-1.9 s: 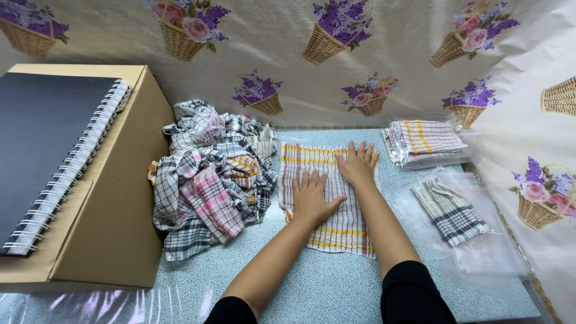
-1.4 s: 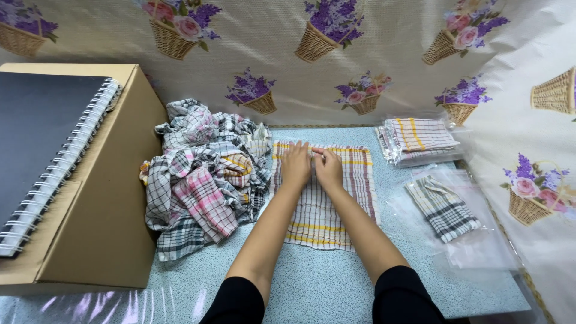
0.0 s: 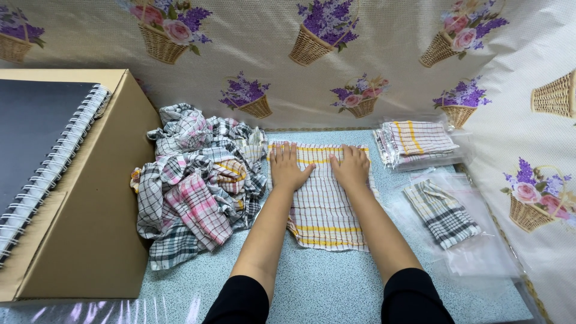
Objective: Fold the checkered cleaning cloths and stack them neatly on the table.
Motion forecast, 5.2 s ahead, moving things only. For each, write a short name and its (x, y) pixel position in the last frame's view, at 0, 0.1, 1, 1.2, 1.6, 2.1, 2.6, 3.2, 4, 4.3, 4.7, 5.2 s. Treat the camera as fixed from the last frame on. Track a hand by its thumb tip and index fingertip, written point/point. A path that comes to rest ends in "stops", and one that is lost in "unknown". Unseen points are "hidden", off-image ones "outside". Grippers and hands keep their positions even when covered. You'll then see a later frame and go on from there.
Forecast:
white checkered cloth with yellow and brown stripes: (321, 193) (322, 193) (321, 190) (319, 187) (319, 187) (315, 185) (314, 183) (314, 180) stops
left hand: (314, 164)/(293, 146) (314, 164)/(293, 146) (313, 161)/(292, 144) (306, 141)/(294, 141) (313, 158)/(297, 165) (304, 162)/(295, 166) (310, 177)/(298, 161) unknown
right hand: (332, 156)/(342, 147) (332, 157)/(346, 146) (330, 155)/(345, 140) (319, 157)/(322, 151) (278, 219)/(285, 204) (257, 271)/(251, 248) (277, 202)/(274, 202) (337, 174)/(349, 162) (273, 225)/(275, 219) (265, 243)/(261, 226) (297, 206)/(296, 195) (340, 187)/(348, 172)

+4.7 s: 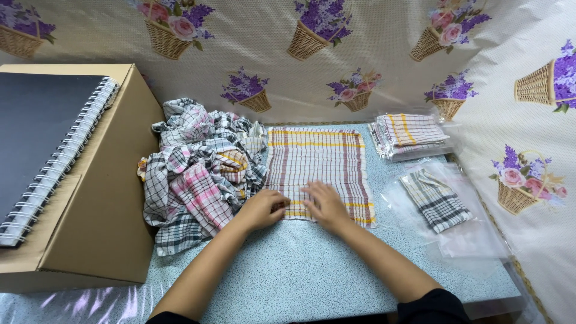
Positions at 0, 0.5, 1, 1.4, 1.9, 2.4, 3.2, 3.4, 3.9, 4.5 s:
white checkered cloth with yellow and brown stripes: (318, 175) (321, 174) (321, 174) (320, 174) (314, 175) (328, 199) (334, 186) (330, 186) (323, 186) (323, 186)
left hand: (285, 211)/(289, 205) (274, 224)/(275, 223) (275, 221)/(282, 216) (274, 213)/(279, 207) (262, 197)/(267, 194) (267, 215)/(269, 213) (292, 177)/(290, 174) (288, 179)/(288, 174) (286, 189)/(283, 184) (294, 188)/(288, 186)
right hand: (302, 201)/(300, 190) (342, 182)/(350, 168) (323, 199)/(323, 190) (313, 220)/(311, 205) (345, 202)/(339, 201) (393, 210)/(382, 205) (380, 166)/(379, 164) (368, 161)/(369, 160) (354, 149)/(356, 148) (359, 150)/(361, 148)

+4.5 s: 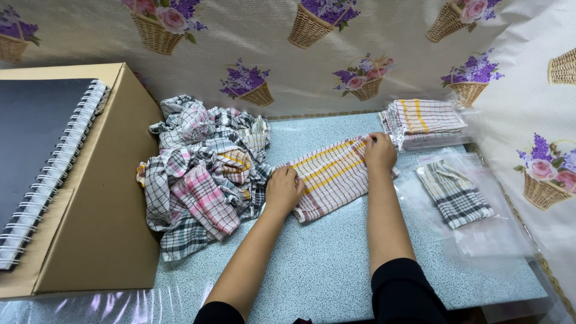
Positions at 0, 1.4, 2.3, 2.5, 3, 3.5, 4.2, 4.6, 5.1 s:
white checkered cloth with yellow and brown stripes: (331, 178) (348, 181) (328, 187) (325, 186) (327, 182) (329, 182) (326, 180) (325, 179) (321, 180)
left hand: (301, 182)/(295, 180) (321, 180)/(316, 169) (312, 187)/(307, 162) (314, 187)/(311, 165) (314, 181)/(314, 176) (316, 183)/(316, 177) (323, 181)/(322, 166) (329, 184)/(327, 167) (326, 188)/(322, 170)
right hand: (368, 140)/(370, 138) (364, 140)/(364, 129) (342, 148)/(346, 140) (329, 149)/(340, 135) (329, 146)/(338, 130) (328, 142)/(338, 127) stops

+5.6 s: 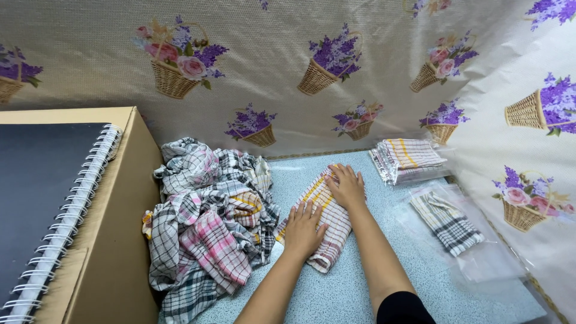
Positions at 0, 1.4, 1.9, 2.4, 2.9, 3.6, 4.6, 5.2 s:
right hand: (326, 177)/(330, 167) (328, 179)/(332, 174) (325, 179)/(327, 174) (325, 179)/(327, 175) stops

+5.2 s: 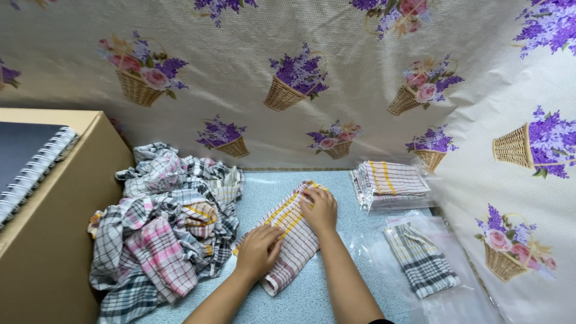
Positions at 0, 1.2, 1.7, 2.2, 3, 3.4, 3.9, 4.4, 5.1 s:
white checkered cloth with yellow and brown stripes: (288, 237) (293, 226) (298, 221) (304, 214) (301, 216) (307, 217) (306, 219) (312, 230) (312, 240)
left hand: (282, 242)/(284, 231) (291, 241)/(290, 226) (294, 237)/(294, 222) (294, 233)/(286, 221) (305, 260)/(297, 229) (308, 260)/(299, 229) (298, 241)/(293, 226) (284, 234)/(277, 227) (273, 244)/(269, 242)
right hand: (303, 200)/(303, 193) (309, 193)/(311, 186) (301, 198)/(307, 187) (335, 195)/(334, 189) (338, 193)/(343, 187) (357, 190)/(364, 181) (335, 202)/(328, 194) (338, 202)/(341, 196) (347, 200)/(347, 198)

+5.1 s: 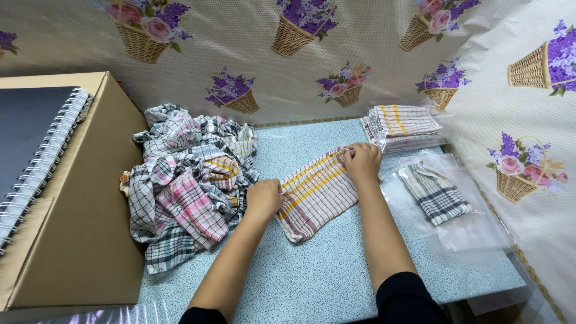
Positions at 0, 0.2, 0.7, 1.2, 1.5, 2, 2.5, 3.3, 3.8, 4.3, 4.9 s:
left hand: (281, 198)/(278, 197) (279, 200)/(279, 198) (280, 203)/(278, 199) (276, 195)/(274, 196) (269, 192)/(268, 193) (264, 192)/(266, 192) (267, 196)/(269, 194) (274, 191)/(273, 189) (276, 197)/(272, 195) (283, 196)/(274, 190) (275, 194)/(274, 194)
right hand: (349, 152)/(349, 151) (347, 152)/(347, 151) (348, 152)/(348, 150) (349, 148)/(349, 147) (349, 148)/(350, 144) (346, 147)/(349, 146) (338, 140)/(342, 139) (337, 140)/(339, 139) (338, 139)/(339, 138) (334, 138)/(334, 134) (325, 149)/(325, 148)

